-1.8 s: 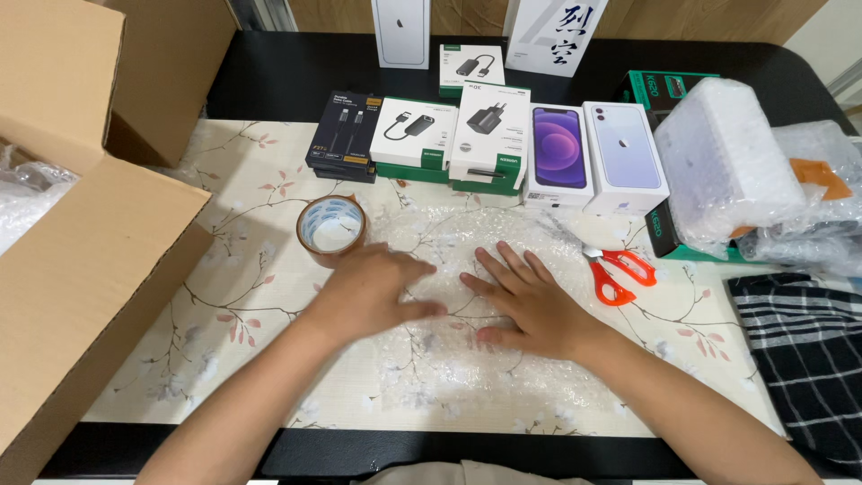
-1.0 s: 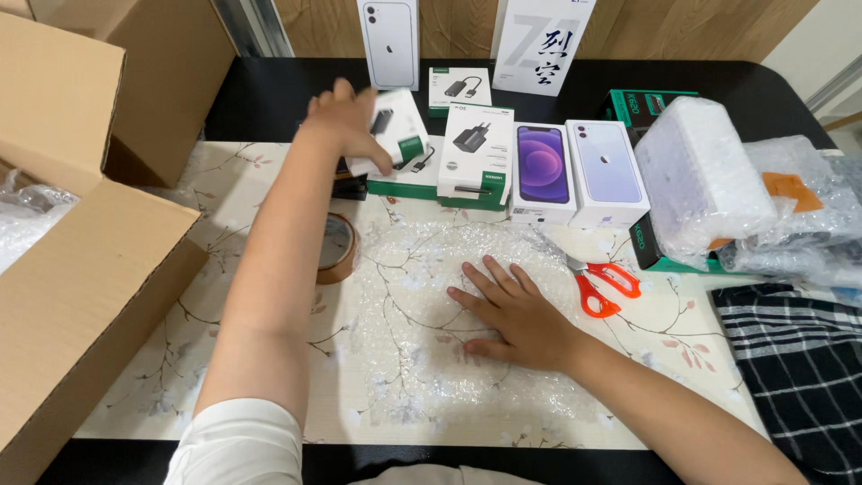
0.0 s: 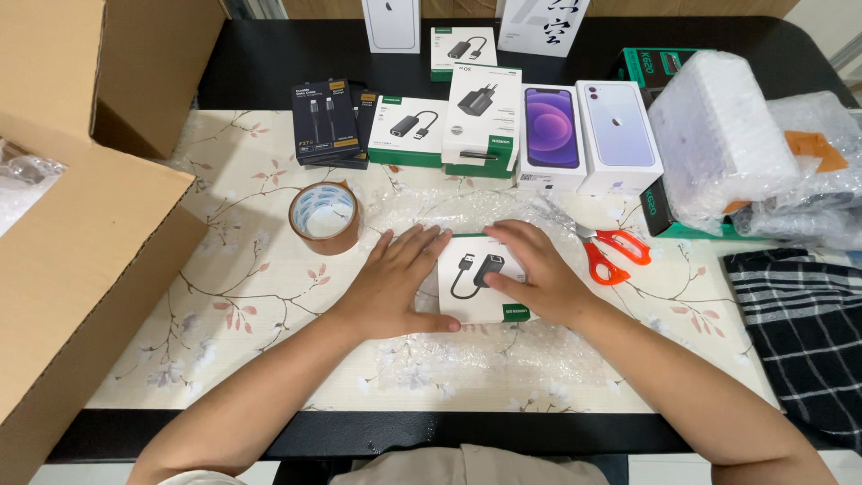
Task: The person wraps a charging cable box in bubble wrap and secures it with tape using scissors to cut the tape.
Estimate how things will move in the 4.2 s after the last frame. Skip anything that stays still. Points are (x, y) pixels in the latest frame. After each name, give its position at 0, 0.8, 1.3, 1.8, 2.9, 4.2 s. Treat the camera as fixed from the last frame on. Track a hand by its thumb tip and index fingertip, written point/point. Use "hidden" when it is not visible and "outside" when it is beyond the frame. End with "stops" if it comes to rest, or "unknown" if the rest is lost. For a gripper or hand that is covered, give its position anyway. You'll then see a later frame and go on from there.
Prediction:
clear bubble wrap sheet: (485, 294) (488, 290) (485, 289) (483, 292) (477, 262) (477, 300)
white and green USB adapter box: (482, 279) (486, 274) (479, 277) (479, 270) (480, 268) (452, 275)
left hand: (462, 334)/(449, 233) (465, 337)/(455, 232) (463, 340)/(444, 228) (454, 370)/(448, 234) (457, 272)/(452, 277) (443, 301)/(434, 283)
right hand: (487, 278)/(486, 232) (530, 268)/(530, 252) (493, 336)/(483, 258) (494, 325)/(483, 251) (521, 299)/(485, 274) (516, 272)/(524, 276)

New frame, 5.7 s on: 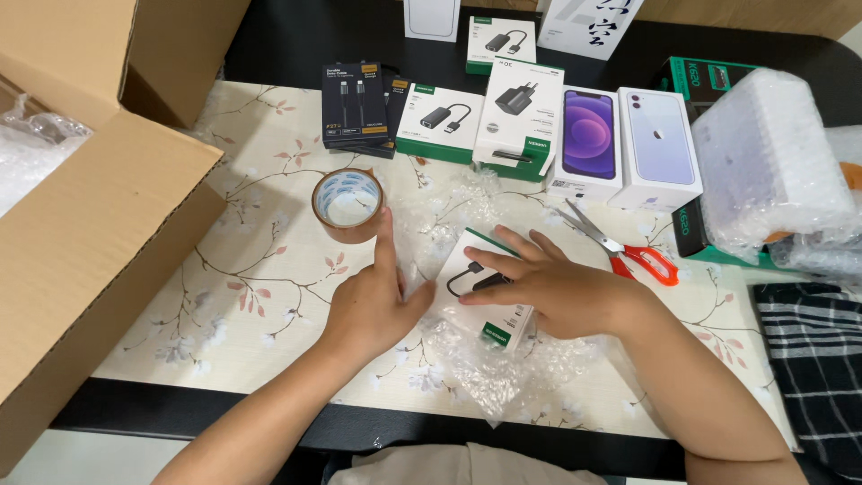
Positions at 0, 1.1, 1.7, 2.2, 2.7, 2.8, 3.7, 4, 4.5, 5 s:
white and green USB adapter box: (488, 290) (471, 301) (478, 306) (477, 299) (409, 112) (418, 102) (450, 119) stops
black charging cable box: (354, 101) (354, 101) (354, 101) (354, 101) (354, 101) (351, 97) (326, 60) (452, 176) (499, 291) (509, 307)
left hand: (432, 289)/(384, 217) (409, 304)/(411, 219) (427, 299)/(426, 239) (467, 373)/(444, 246) (388, 167)/(376, 43) (398, 147)/(394, 44) (321, 53)/(277, 52) (424, 187)/(416, 153) (423, 291)/(406, 263) (409, 299)/(370, 296)
right hand: (545, 320)/(472, 301) (501, 350)/(444, 271) (492, 366)/(448, 273) (476, 357)/(449, 266) (497, 235)/(502, 196) (479, 256)/(482, 211) (466, 276)/(468, 234) (510, 220)/(497, 204) (519, 275)/(523, 240) (541, 290)/(563, 285)

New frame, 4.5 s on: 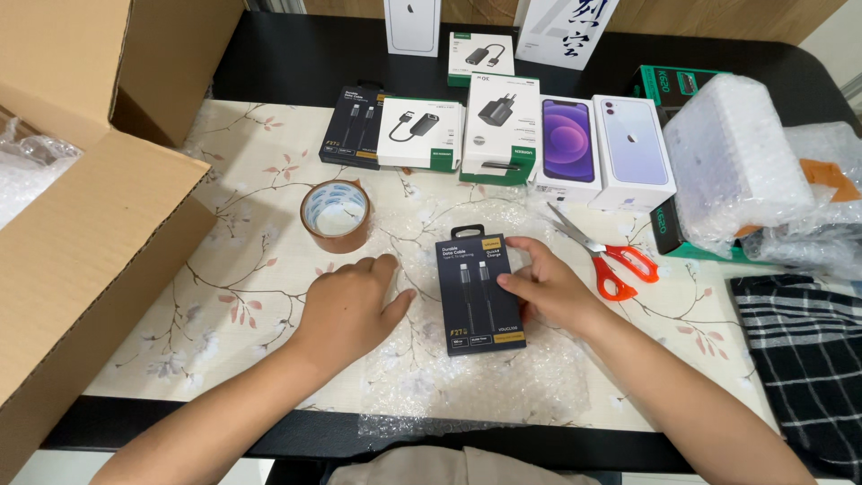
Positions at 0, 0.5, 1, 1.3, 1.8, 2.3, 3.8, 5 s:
clear bubble wrap sheet: (474, 321) (477, 322) (482, 313) (496, 311) (497, 304) (495, 300) (498, 320) (533, 322)
black charging cable box: (480, 294) (488, 308) (488, 308) (488, 308) (498, 301) (496, 299) (502, 312) (502, 312)
brown packing tape roll: (337, 216) (337, 216) (337, 216) (337, 216) (337, 216) (337, 216) (504, 260) (515, 289)
left hand: (406, 296)/(389, 270) (393, 304)/(355, 304) (418, 272)/(415, 279) (485, 277)/(498, 280) (496, 332)/(505, 287) (502, 351)/(504, 260) (492, 303)/(492, 290) (572, 267)/(577, 240)
right hand: (500, 278)/(504, 245) (520, 291)/(543, 286) (551, 281)/(554, 293) (526, 280)/(528, 289) (513, 282)/(513, 290) (495, 304)/(494, 295) (542, 259)/(545, 259) (566, 258)/(551, 229)

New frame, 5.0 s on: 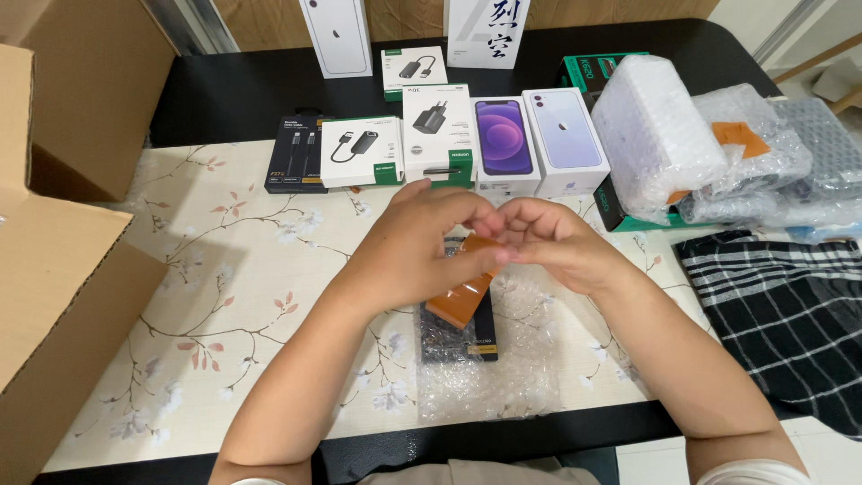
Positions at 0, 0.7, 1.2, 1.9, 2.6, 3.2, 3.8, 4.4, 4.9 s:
brown packing tape roll: (458, 290) (453, 293) (450, 285) (446, 283) (448, 284) (447, 283) (449, 275) (323, 220) (249, 264)
orange-handled scissors: (522, 243) (522, 243) (549, 241) (584, 232) (507, 238) (511, 237) (511, 220) (580, 226) (581, 243)
small piece of brown tape: hidden hidden hidden hidden hidden (476, 235) (420, 180) (297, 234) (317, 272)
left hand: (502, 260)/(504, 233) (487, 261)/(484, 261) (467, 244)/(471, 239) (471, 234)/(469, 237) (474, 235)/(472, 240) (475, 230)/(472, 237) (409, 181)/(395, 198) (283, 236)/(324, 234) (321, 280)/(277, 299)
right hand: (506, 252)/(489, 226) (560, 281)/(499, 198) (571, 273)/(580, 252) (637, 283)/(611, 222) (564, 272)/(544, 231) (569, 266)/(560, 237) (571, 271)/(557, 224) (608, 251)/(651, 248) (617, 279)/(641, 262)

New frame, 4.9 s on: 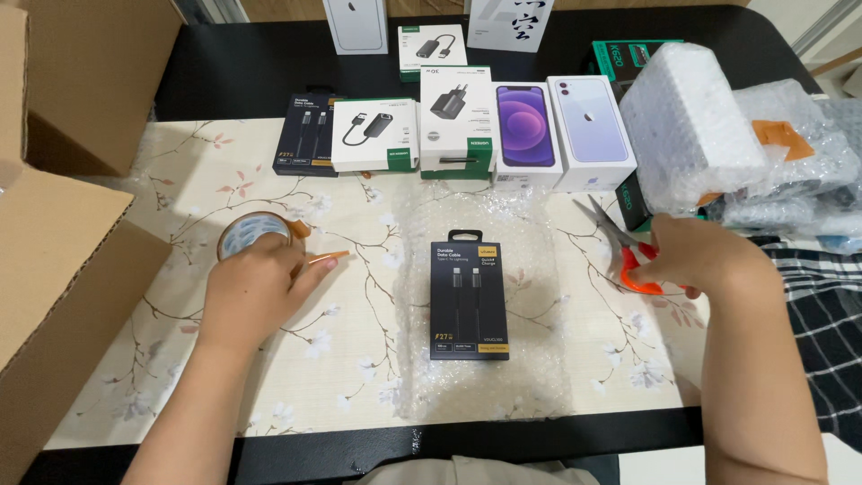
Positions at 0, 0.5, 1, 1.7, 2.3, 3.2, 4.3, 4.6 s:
clear bubble wrap sheet: (482, 303) (482, 303) (484, 306) (464, 293) (443, 289) (457, 293) (443, 297) (443, 297)
orange-handled scissors: (626, 248) (599, 249) stops
small piece of brown tape: (327, 257) (378, 334) (480, 343) (458, 349) (465, 310) (505, 240) (451, 274) (452, 276)
left hand: (331, 266)/(286, 284) (377, 349)/(401, 315) (474, 353)/(480, 313) (447, 364)/(478, 294) (469, 315)/(475, 297) (488, 312)/(469, 297) (482, 322)/(441, 223) (479, 322)/(441, 223)
right hand: (641, 281)/(668, 264) (550, 267)/(571, 272) (529, 252)/(524, 257) (478, 295)/(469, 250) (476, 333)/(464, 294) (520, 234)/(519, 232) (458, 285)/(456, 276) (458, 290)/(455, 281)

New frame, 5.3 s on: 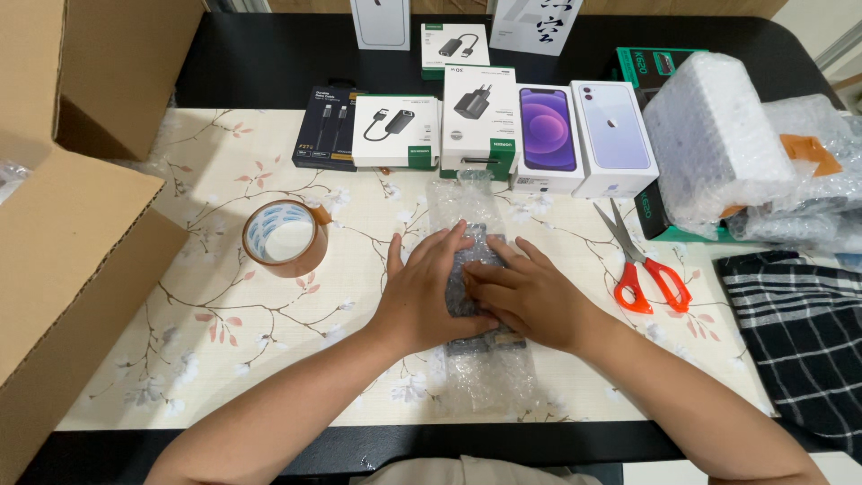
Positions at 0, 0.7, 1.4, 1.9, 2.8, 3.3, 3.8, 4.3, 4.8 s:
clear bubble wrap sheet: (480, 296) (478, 297) (476, 295) (475, 294) (478, 318) (483, 334) (482, 356) (479, 364) (476, 374)
black charging cable box: (482, 292) (480, 292) (479, 290) (479, 289) (478, 332) (481, 328) (482, 346) (479, 353) (475, 367)
small piece of brown tape: (469, 279) hidden hidden (467, 289) (478, 322) (480, 314) (479, 336) (478, 341) (472, 358)
left hand: (494, 326)/(463, 224) (493, 328)/(461, 223) (494, 327)/(457, 222) (495, 330)/(457, 223) (471, 248)/(469, 247) (460, 262)/(470, 237) (441, 260)/(463, 298) (464, 323)/(444, 291) (466, 284)/(476, 254)
right hand: (483, 305)/(473, 291) (485, 334)/(455, 290) (492, 357)/(454, 288) (491, 337)/(460, 274) (490, 256)/(477, 249) (491, 252)/(500, 228) (489, 286)/(483, 288) (486, 311)/(483, 297) (477, 348)/(474, 238)

